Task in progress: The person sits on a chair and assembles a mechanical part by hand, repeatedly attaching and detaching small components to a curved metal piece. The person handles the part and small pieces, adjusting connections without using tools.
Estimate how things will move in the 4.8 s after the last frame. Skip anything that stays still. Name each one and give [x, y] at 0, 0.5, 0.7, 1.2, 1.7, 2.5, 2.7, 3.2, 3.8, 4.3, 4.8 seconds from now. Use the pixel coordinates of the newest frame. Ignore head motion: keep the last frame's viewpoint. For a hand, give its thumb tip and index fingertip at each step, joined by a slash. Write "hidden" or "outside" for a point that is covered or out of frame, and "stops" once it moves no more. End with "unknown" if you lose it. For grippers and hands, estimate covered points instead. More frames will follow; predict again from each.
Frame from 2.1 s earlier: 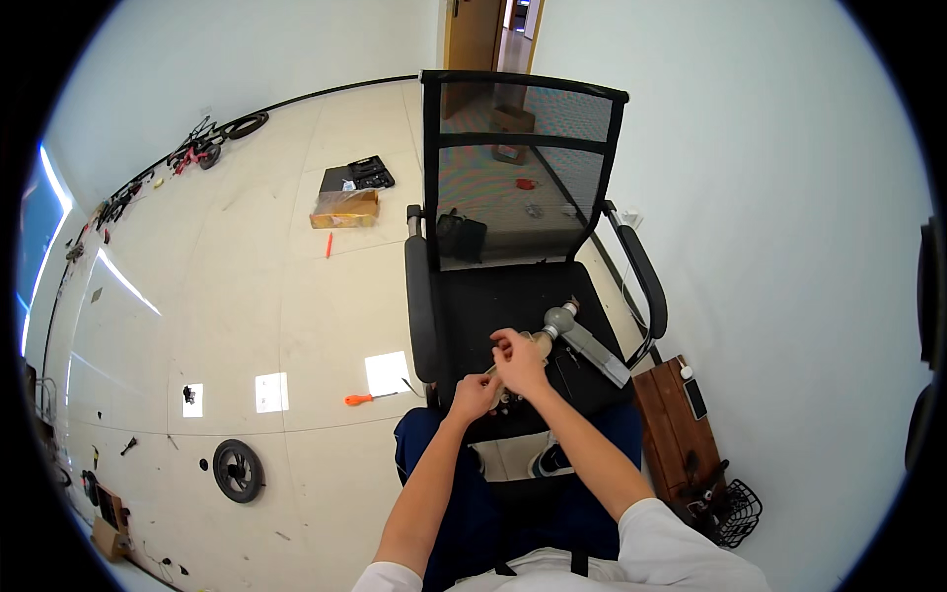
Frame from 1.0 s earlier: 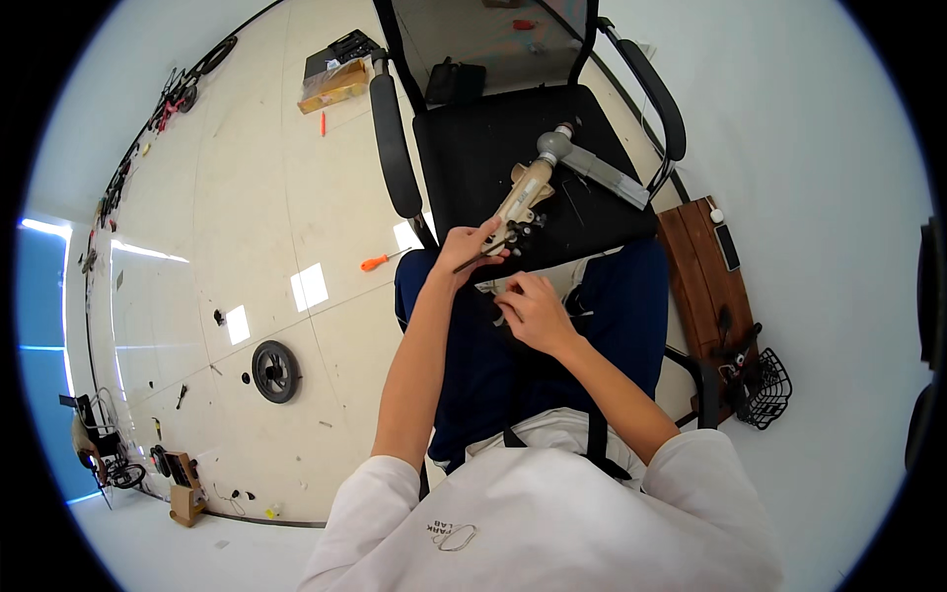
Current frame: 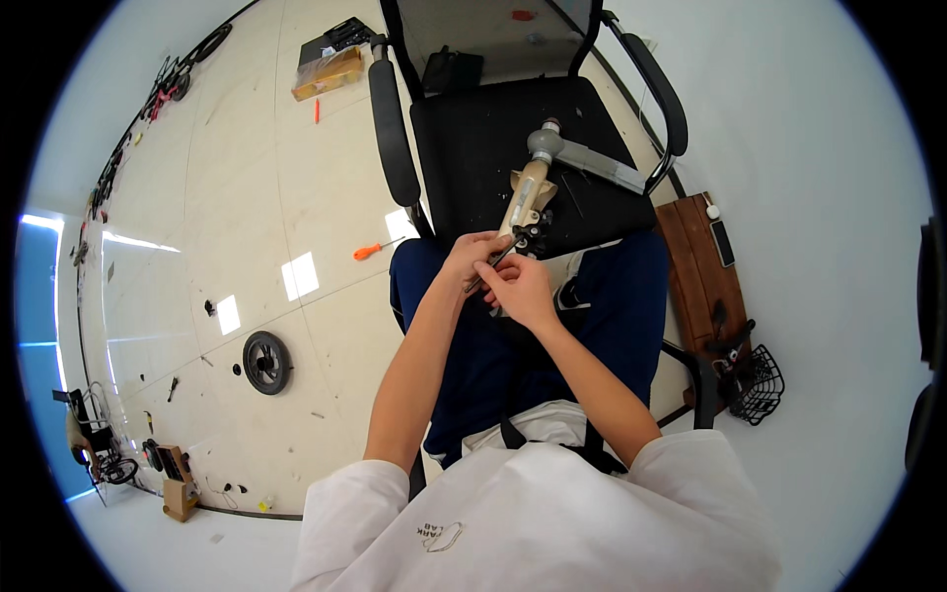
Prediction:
long black hex key: [500, 258] [529, 275] [551, 262] [534, 270] [516, 279] [528, 206] [527, 222] [524, 271] [529, 267] [547, 250] [536, 239]
left hand: [507, 236]/[511, 242] [521, 238]/[525, 239] [515, 236]/[520, 237] [511, 238]/[514, 244] [516, 241]/[519, 244] [511, 239]/[515, 240] [507, 232]/[516, 233] [521, 239]/[526, 241] [520, 267]/[523, 279] [483, 249]/[490, 263] [473, 244]/[482, 259]
right hand: [479, 267]/[488, 277] [520, 291]/[520, 297] [563, 279]/[562, 283] [488, 197]/[484, 188] [505, 323]/[500, 313] [527, 188]/[521, 176] [488, 226]/[473, 209] [502, 311]/[507, 295] [500, 305]/[502, 290] [577, 271]/[578, 260] [563, 247]/[557, 252]

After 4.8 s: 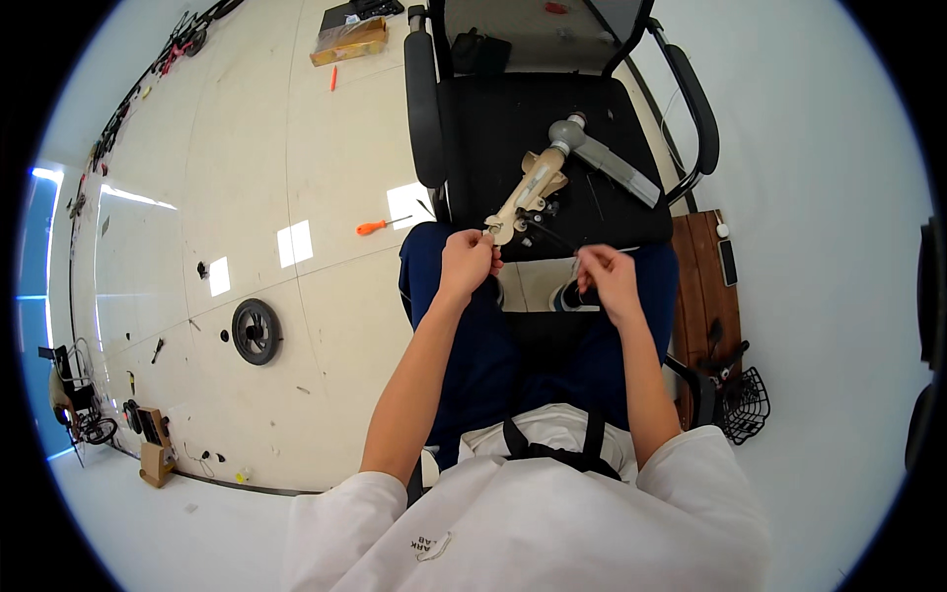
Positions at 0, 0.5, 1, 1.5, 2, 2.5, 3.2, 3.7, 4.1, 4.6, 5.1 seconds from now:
long black hex key: [555, 237] [528, 186] hidden hidden hidden [523, 259] [548, 194] [542, 223] [535, 250] [563, 202] [473, 201]
left hand: [490, 233]/[497, 250] [479, 224]/[488, 238] [493, 235]/[498, 251] [496, 260]/[499, 254] [513, 239]/[516, 251] [511, 242]/[514, 256] [494, 226]/[497, 244] [495, 239]/[500, 240] [504, 225]/[505, 241] [501, 233]/[500, 249] [499, 231]/[501, 245]
right hand: [581, 248]/[574, 252] [534, 157]/[546, 162] [490, 177]/[486, 161] [477, 266]/[481, 254] [502, 275]/[506, 268] [504, 272]/[494, 279] [568, 164]/[560, 165] [472, 244]/[469, 235] [526, 295]/[525, 286] [579, 178]/[580, 168] [487, 201]/[476, 196]

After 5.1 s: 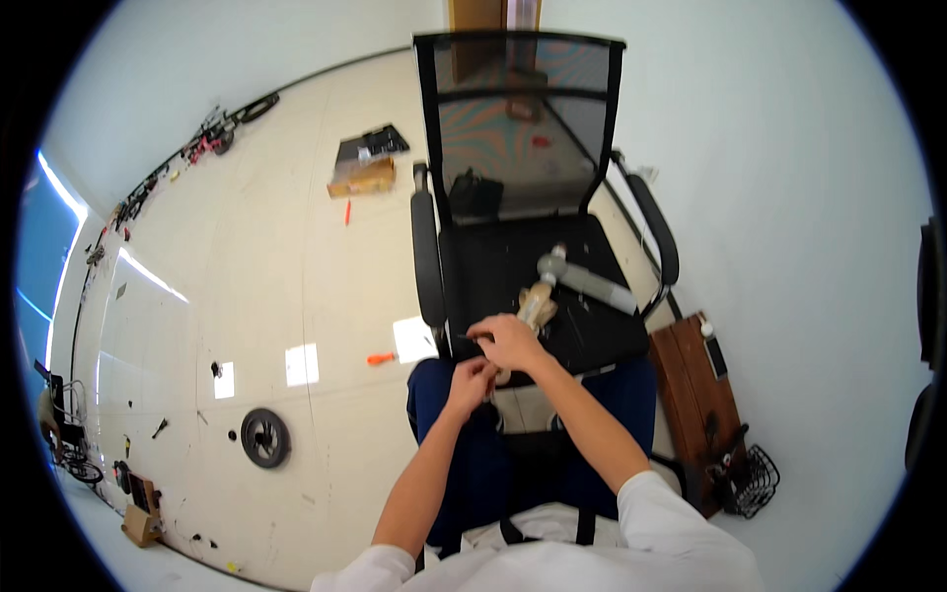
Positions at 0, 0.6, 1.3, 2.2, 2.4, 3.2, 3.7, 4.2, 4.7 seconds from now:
long black hex key: [471, 339] [542, 372] [548, 360] hidden hidden [544, 360] [515, 360] [524, 335] [531, 315]
left hand: [494, 364]/[496, 375] [507, 365]/[509, 376] [500, 359]/[502, 373] [494, 364]/[500, 362] [500, 359]/[503, 361] [508, 371]/[497, 358] [509, 359]/[484, 339] [538, 368]/[513, 335] [522, 363]/[519, 346]
right hand: [482, 339]/[473, 335] [551, 404]/[546, 396] [562, 381]/[566, 369] [480, 375]/[467, 359] [480, 312]/[469, 307] [560, 372]/[559, 375] [519, 397]/[511, 387] [477, 380]/[484, 374] [518, 287]/[525, 285]

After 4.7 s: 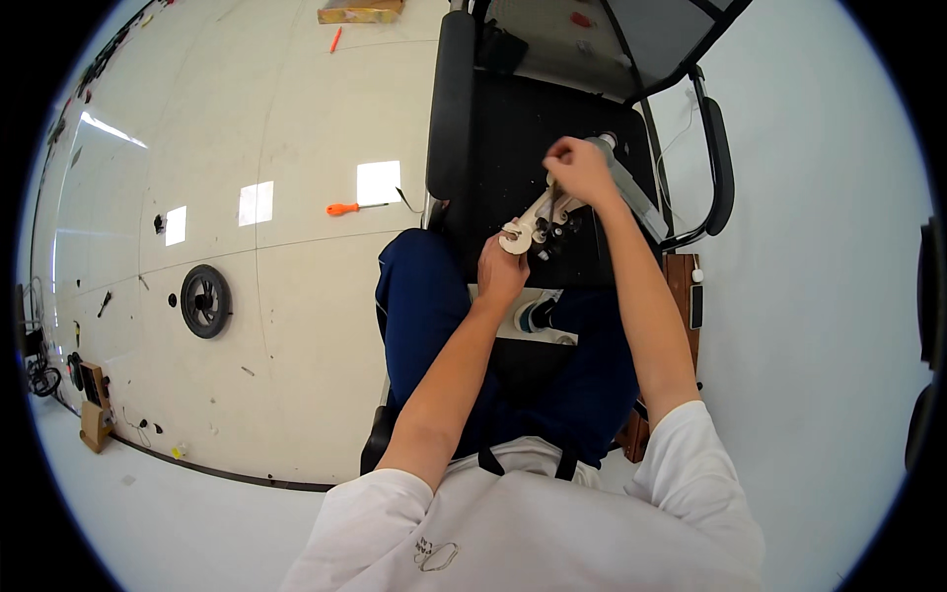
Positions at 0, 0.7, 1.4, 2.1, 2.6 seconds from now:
beige bike fork with grey frame tube: [562, 192] [569, 173] [581, 180] [570, 175] [577, 184]
long black hex key: [552, 201] [470, 247] [580, 227] [489, 274] hidden
right hand: [546, 164]/[552, 164] [479, 250]/[499, 228] [586, 205]/[589, 208] [470, 282]/[505, 252] [597, 199]/[605, 215]

